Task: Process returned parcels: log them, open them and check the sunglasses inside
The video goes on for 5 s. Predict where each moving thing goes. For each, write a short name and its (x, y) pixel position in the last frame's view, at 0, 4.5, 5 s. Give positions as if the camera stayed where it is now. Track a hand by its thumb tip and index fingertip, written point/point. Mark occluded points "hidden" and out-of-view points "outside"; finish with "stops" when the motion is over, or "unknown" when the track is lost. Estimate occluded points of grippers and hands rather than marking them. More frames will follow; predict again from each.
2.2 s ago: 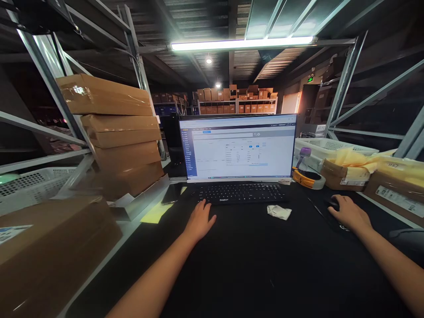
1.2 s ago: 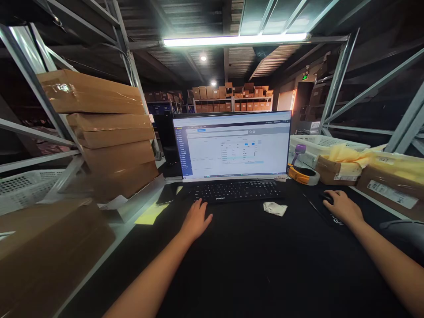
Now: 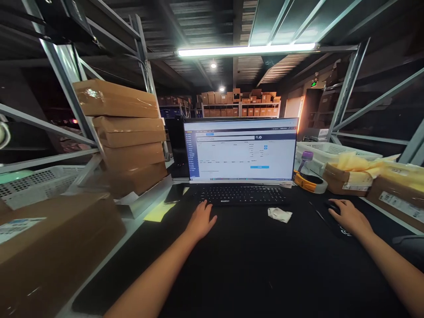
taped cardboard parcel with white label: (58, 247) (43, 281) (54, 291)
left hand: (214, 216)/(211, 206) outside outside

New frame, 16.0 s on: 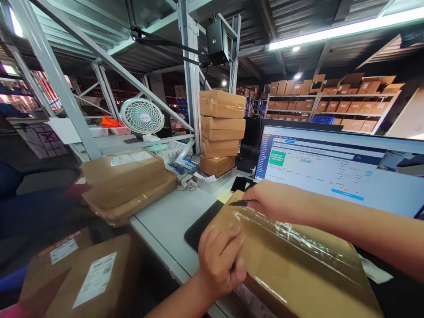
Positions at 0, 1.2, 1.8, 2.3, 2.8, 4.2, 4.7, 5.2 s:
taped cardboard parcel with white label: (291, 265) (290, 266) (290, 261) (285, 270) (234, 262) (230, 260) (237, 246) (240, 235)
slim black utility knife: (241, 203) outside (355, 265) (337, 242) (319, 217) hidden (303, 259) (292, 192)
left hand: (240, 258)/(246, 237) (252, 250)/(257, 217) (255, 273)/(262, 222) (211, 183)/(227, 190) (156, 257)/(172, 232) outside/(207, 279) (197, 188)/(203, 186) (201, 224)/(199, 208)
right hand: (250, 204)/(249, 211) outside (380, 256)/(372, 256) unknown

